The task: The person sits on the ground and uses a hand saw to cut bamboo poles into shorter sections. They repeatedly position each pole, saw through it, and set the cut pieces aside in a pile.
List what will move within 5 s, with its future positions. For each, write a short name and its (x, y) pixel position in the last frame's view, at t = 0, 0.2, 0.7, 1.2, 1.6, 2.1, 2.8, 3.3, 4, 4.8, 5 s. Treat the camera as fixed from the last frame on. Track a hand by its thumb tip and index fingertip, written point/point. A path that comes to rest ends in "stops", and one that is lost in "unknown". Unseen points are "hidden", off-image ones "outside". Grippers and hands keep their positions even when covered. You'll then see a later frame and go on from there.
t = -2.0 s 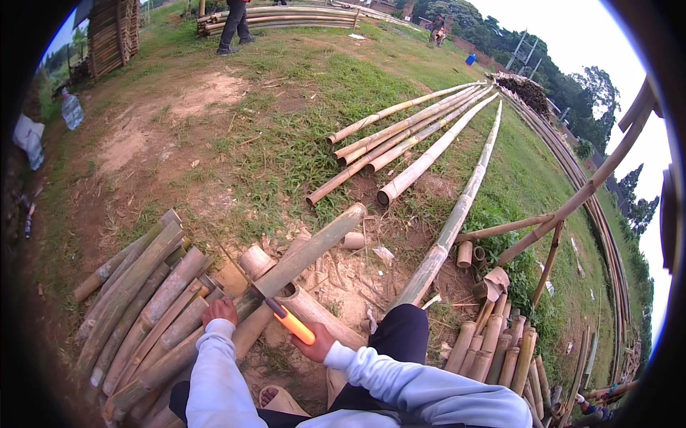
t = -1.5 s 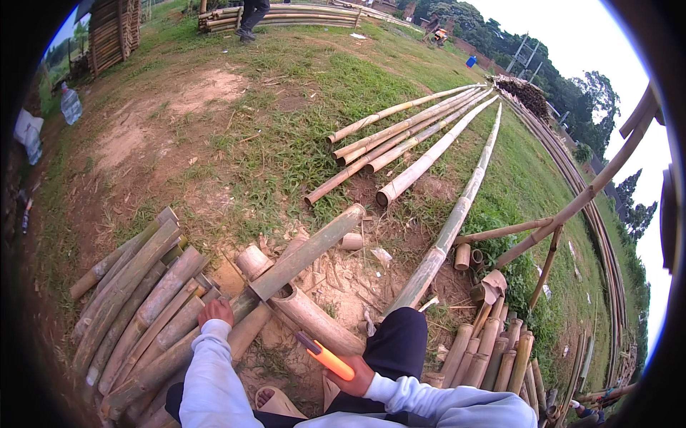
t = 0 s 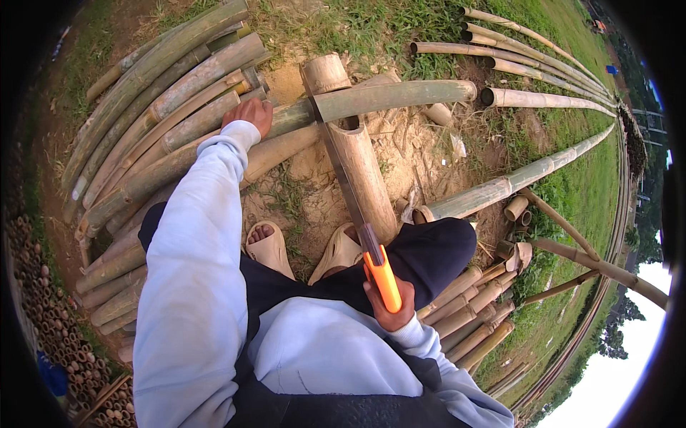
hand saw with orange handle: (364, 230) (352, 175) (362, 216) (370, 231) (367, 223) (363, 208) (356, 195) (351, 174) (329, 130) (347, 184) (333, 135)
right hand: (364, 279)/(367, 268) (355, 232)/(358, 225) (361, 261)/(364, 257) (369, 274)/(371, 265) (365, 270)/(369, 269) (361, 260)/(367, 262) (356, 249)/(362, 249) (352, 231)/(358, 235) (328, 183)/(335, 181) (350, 236)/(353, 224) (331, 194)/(337, 193)

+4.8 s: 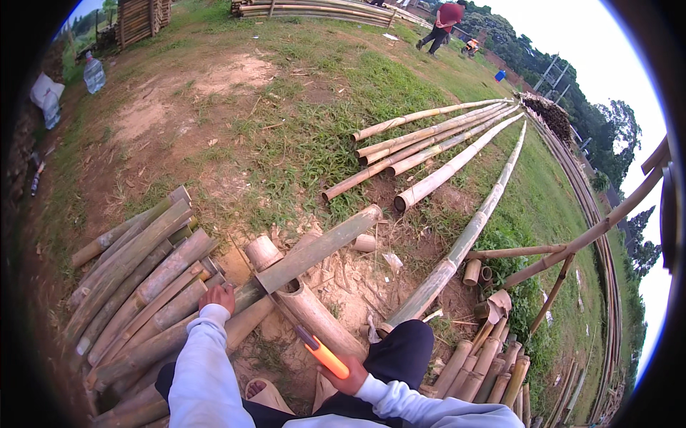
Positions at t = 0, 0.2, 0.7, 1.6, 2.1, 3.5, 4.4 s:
hand saw with orange handle: (300, 333) (276, 301) (270, 295) (322, 355) (326, 360) (273, 292) (304, 329)
right hand: (318, 368)/(318, 359) (291, 344)/(297, 342) (284, 337)/(292, 336) (342, 392)/(340, 381) (342, 397)/(342, 386) (291, 338)/(299, 337) (321, 367)/(324, 363)

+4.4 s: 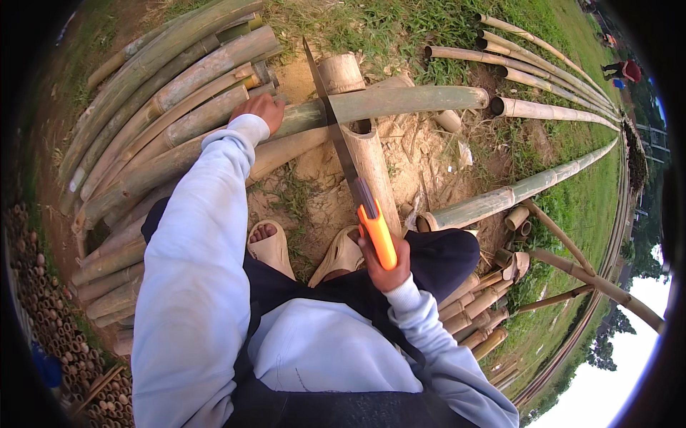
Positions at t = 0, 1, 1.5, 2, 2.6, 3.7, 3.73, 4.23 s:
hand saw with orange handle: (359, 185) (380, 245) (381, 240) (373, 223) (373, 230) (365, 224) (364, 230) (361, 205)
right hand: (360, 242)/(363, 237) (378, 289)/(381, 273) (378, 289)/(380, 274) (372, 274)/(374, 265) (374, 280)/(377, 271) (357, 258)/(360, 249) (362, 271)/(365, 258) (358, 258)/(361, 248)

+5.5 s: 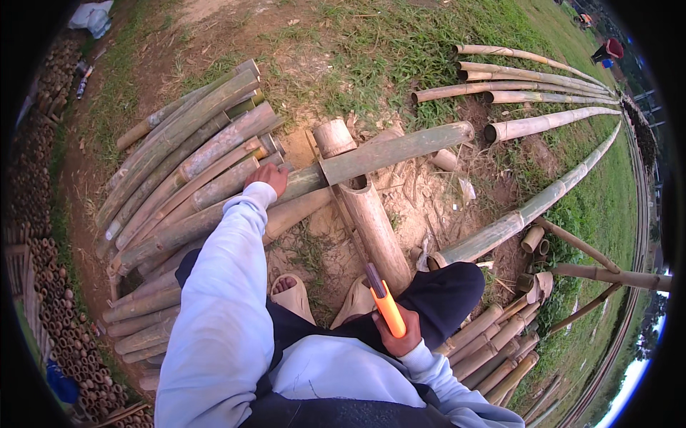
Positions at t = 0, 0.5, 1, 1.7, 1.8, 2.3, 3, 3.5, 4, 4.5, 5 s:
hand saw with orange handle: (369, 266) (374, 273) (376, 267) (368, 246) (341, 193) (347, 213) (337, 190) (338, 189) (335, 189) (335, 193) (371, 256)
left hand: (281, 168)/(270, 174) (280, 168)/(271, 173) (282, 168)/(272, 173) (284, 168)/(274, 175) (285, 166)/(274, 172) (286, 165)/(275, 169) (285, 166)/(273, 171) (284, 164)/(274, 170) (284, 164)/(274, 172) (297, 170)/(280, 171) (293, 166)/(281, 182)
right hand: (372, 309)/(373, 296) (379, 319)/(380, 303) (380, 315)/(380, 303) (372, 292)/(374, 282) (350, 249)/(355, 248) (354, 260)/(359, 260) (344, 246)/(349, 248) (345, 247)/(353, 251) (343, 241)/(350, 245) (339, 244)/(347, 245) (374, 304)/(378, 296)

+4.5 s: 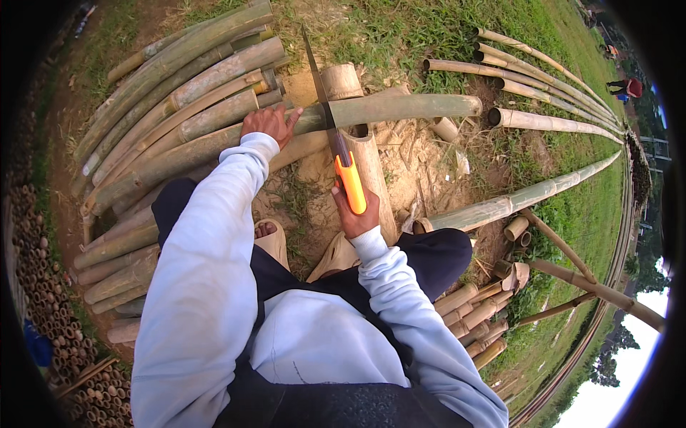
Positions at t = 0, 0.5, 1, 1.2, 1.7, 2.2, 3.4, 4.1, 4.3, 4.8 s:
hand saw with orange handle: (337, 139) (366, 209) (362, 206) (335, 130) (335, 133) (338, 129) (330, 131) (350, 187) (368, 234) (366, 238)
right hand: (333, 192)/(340, 195) (363, 260)/(367, 252) (362, 254)/(365, 250) (335, 181)/(343, 182) (330, 185)/(339, 188) (331, 184)/(341, 184) (326, 184)/(334, 184) (349, 242)/(353, 238) (366, 276)/(368, 262) (364, 279)/(366, 268)

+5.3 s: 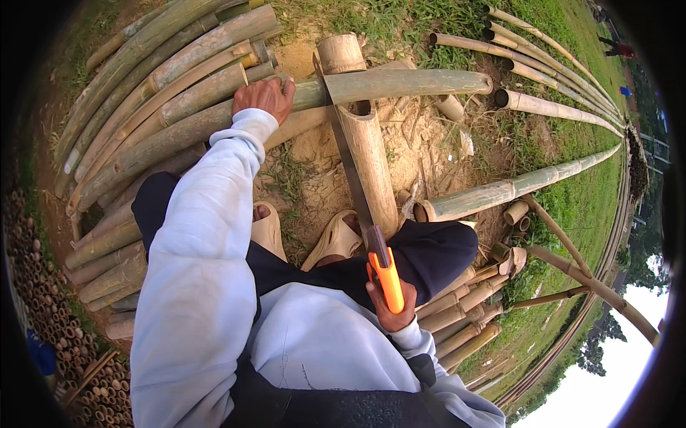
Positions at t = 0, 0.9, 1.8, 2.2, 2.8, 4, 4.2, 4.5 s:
hand saw with orange handle: (372, 230) (346, 113) (343, 115) (350, 131) (356, 146) (370, 206) (370, 187) (362, 170)
right hand: (366, 276)/(369, 269) (340, 173)/(343, 174) (340, 174)/(345, 174) (346, 198)/(351, 201) (352, 211)/(357, 211) (368, 263)/(373, 259) (365, 238)/(369, 235) (358, 233)/(362, 234)

